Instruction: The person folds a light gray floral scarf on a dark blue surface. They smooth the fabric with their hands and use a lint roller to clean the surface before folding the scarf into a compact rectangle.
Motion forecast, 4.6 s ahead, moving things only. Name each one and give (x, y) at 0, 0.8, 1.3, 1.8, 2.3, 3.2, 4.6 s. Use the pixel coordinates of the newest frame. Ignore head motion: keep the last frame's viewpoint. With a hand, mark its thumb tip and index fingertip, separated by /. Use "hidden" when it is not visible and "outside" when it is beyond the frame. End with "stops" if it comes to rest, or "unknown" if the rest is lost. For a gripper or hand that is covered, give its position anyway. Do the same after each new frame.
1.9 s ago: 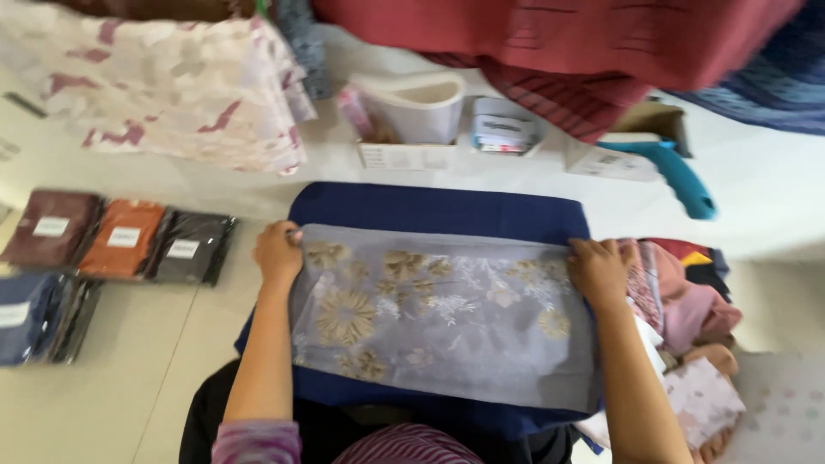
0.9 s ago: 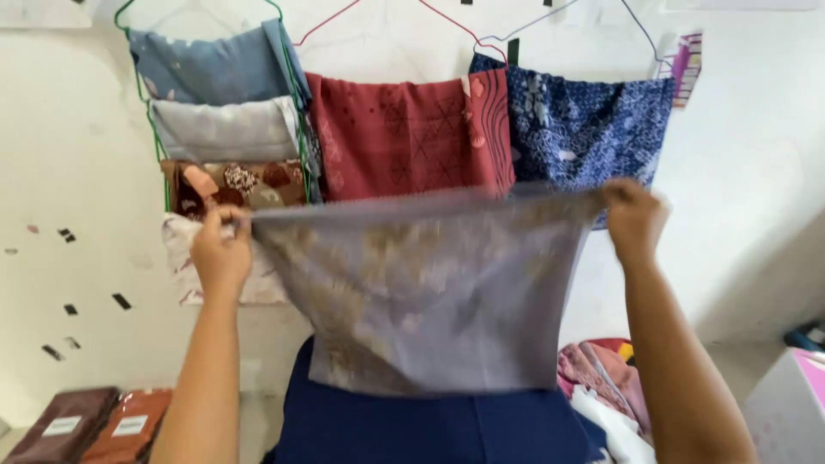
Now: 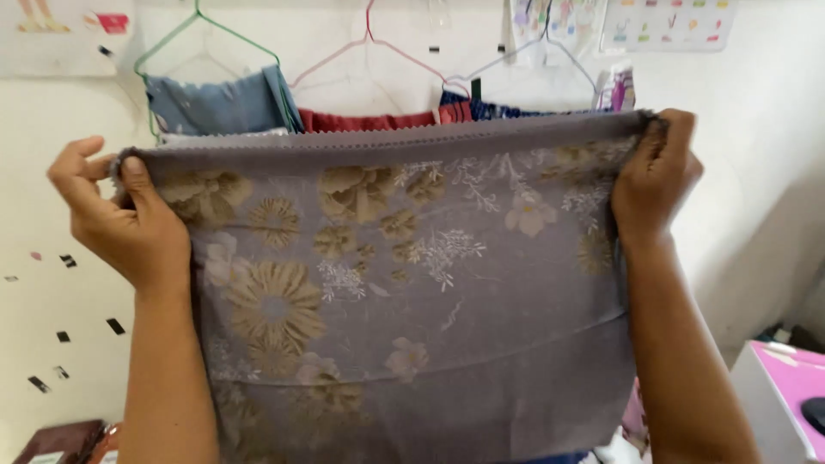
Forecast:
light gray floral scarf: (412, 296) (405, 405) (402, 408) (395, 425) (387, 434) (393, 448) (379, 435)
left hand: (129, 157)/(100, 144) (270, 333)/(267, 332) (298, 337)/(285, 326) (315, 378)/(302, 360) outside outside outside
right hand: (657, 125)/(651, 124) (499, 280)/(504, 280) (491, 307)/(507, 305) (465, 342)/(473, 324) outside outside outside/(451, 452)

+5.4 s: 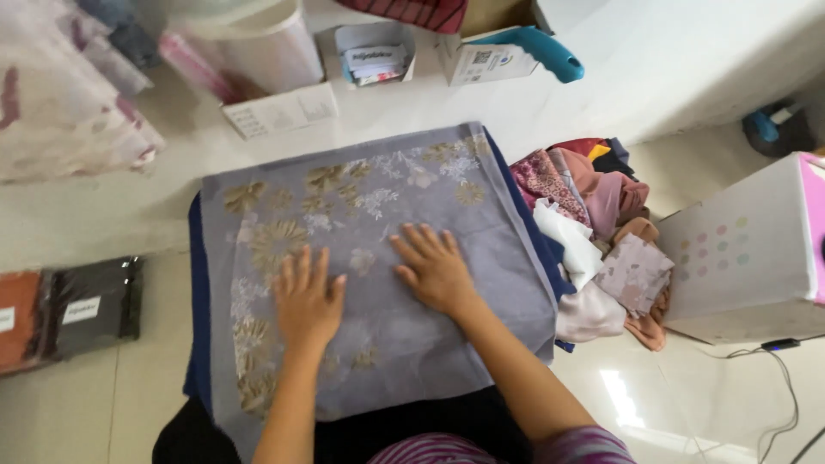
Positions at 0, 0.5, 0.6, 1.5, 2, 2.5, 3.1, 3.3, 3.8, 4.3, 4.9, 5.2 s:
light gray floral scarf: (374, 277) (374, 277) (374, 277) (385, 245) (372, 243) (345, 238) (349, 240) (349, 243) (349, 251) (366, 264) (375, 271) (380, 268)
left hand: (342, 283)/(325, 256) (304, 295)/(273, 269) (300, 294)/(270, 268) (474, 241)/(489, 219) (467, 240)/(484, 218) (471, 249)/(487, 222) (491, 260)/(506, 224) (494, 262)/(508, 223) (495, 263)/(510, 227) (504, 263)/(503, 241) (511, 250)/(508, 212) (505, 247)/(504, 216)
right hand: (401, 272)/(395, 242) (517, 244)/(521, 218) (563, 255)/(563, 243) (529, 347)/(529, 359) (539, 247)/(535, 225) (487, 307)/(470, 295) (498, 327)/(512, 312) (497, 318)/(507, 297) (530, 320)/(554, 295) (572, 326)/(543, 307) (587, 367)/(578, 339) (568, 356)/(580, 332)

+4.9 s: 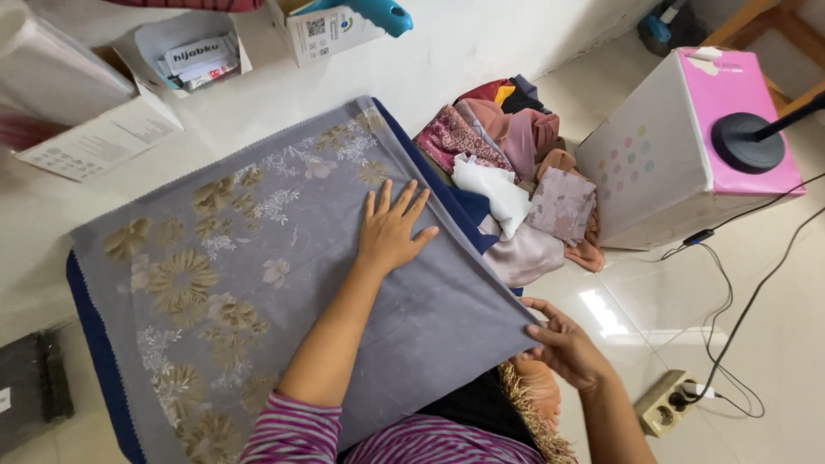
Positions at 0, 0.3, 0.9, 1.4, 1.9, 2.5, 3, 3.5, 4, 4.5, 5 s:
teal-handled lint roller: (369, 9) (369, 9) (369, 9) (369, 9) (369, 9) (369, 9) (369, 9) (369, 9) outside (220, 331) (282, 263)
left hand: (436, 227)/(425, 188) (423, 228)/(415, 196) (202, 357)/(165, 341) (247, 257)/(228, 237) (168, 276)/(134, 273) (167, 252)/(132, 241) (244, 322)/(212, 295) (197, 359)/(160, 340) (201, 360)/(164, 343) (155, 374)/(132, 364) (151, 383)/(123, 372)
right hand: (529, 326)/(518, 299) (513, 318)/(523, 290) (372, 243)/(372, 208) (277, 255)/(264, 227) (374, 168)/(390, 138) (346, 148)/(361, 118) (334, 263)/(335, 222) (460, 102)/(463, 115) outside (245, 337)/(232, 315) (308, 255)/(294, 247)

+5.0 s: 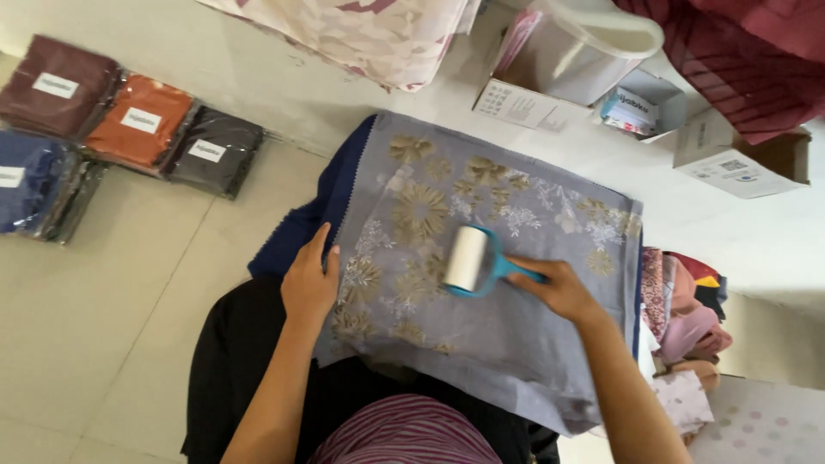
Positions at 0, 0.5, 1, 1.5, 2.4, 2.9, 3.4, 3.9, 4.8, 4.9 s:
teal-handled lint roller: (485, 263) (523, 255) (483, 212) (543, 230) (616, 244) (644, 262) (555, 253) (569, 251) (521, 290) (572, 306)
left hand: (335, 251)/(327, 225) (384, 221)/(378, 196) (382, 219)/(375, 193) (398, 206)/(391, 180) (409, 178)/(402, 155) stops
right hand: (515, 281)/(509, 264) (553, 251)/(571, 270) (515, 205)/(524, 220) (573, 225)/(583, 241) (648, 241)/(647, 267) (680, 259)/(680, 285) (591, 248)/(595, 268) (608, 246)/(611, 270) (553, 281)/(566, 300) (604, 302)/(614, 325)

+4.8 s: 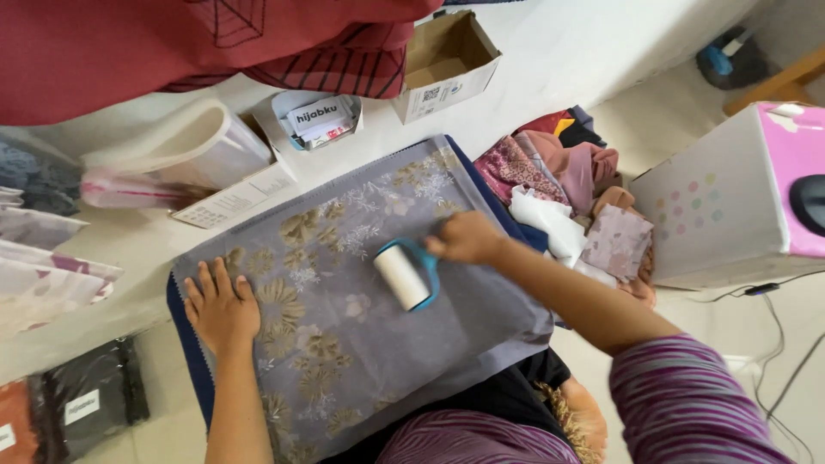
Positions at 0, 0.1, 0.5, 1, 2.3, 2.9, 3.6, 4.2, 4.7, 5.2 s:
teal-handled lint roller: (412, 271) (462, 243) (425, 254) (509, 224) (436, 263) (429, 266) (310, 378) (532, 248) (327, 352) (542, 251)
left hand: (241, 279)/(217, 261) (240, 279)/(217, 262) (242, 283)/(227, 268) (263, 386)/(232, 361) (255, 370)/(243, 341) (249, 377)/(237, 347) (268, 387)/(255, 360) (269, 393)/(250, 364) (275, 396)/(257, 369) (270, 407)/(252, 377)
right hand: (424, 244)/(453, 244) (477, 221)/(503, 227) (443, 231)/(469, 237) (527, 197)/(550, 202) (453, 240)/(479, 246) (450, 248)/(473, 254) (327, 346)/(362, 338) (553, 226)/(583, 238) (344, 319)/(374, 314) (570, 232)/(594, 250)

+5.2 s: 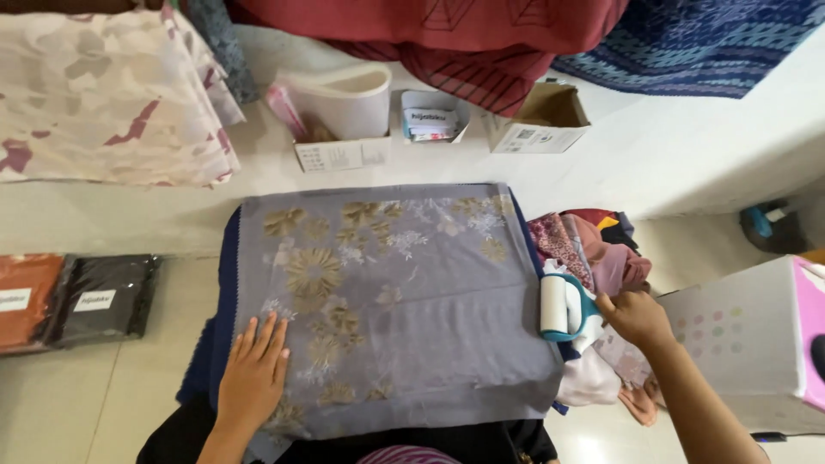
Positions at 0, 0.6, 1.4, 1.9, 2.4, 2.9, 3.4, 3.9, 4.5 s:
teal-handled lint roller: (567, 307) (509, 245) (497, 204) (508, 238) (510, 242) (500, 201) (549, 320) (533, 270) (515, 206)
left hand: (286, 355)/(280, 323) (294, 304)/(277, 274) (296, 303)/(279, 274) (297, 304)/(280, 275) (296, 304)/(280, 274) (298, 305)/(283, 276) (302, 305)/(288, 279) (305, 300)/(292, 274) (300, 303)/(283, 274)
right hand: (599, 296)/(614, 320) (519, 269)/(522, 252) (508, 220)/(508, 208) (520, 257)/(520, 241) (523, 263)/(523, 245) (510, 216)/(508, 203) (567, 351)/(565, 331) (547, 289)/(545, 275) (553, 216)/(538, 204)

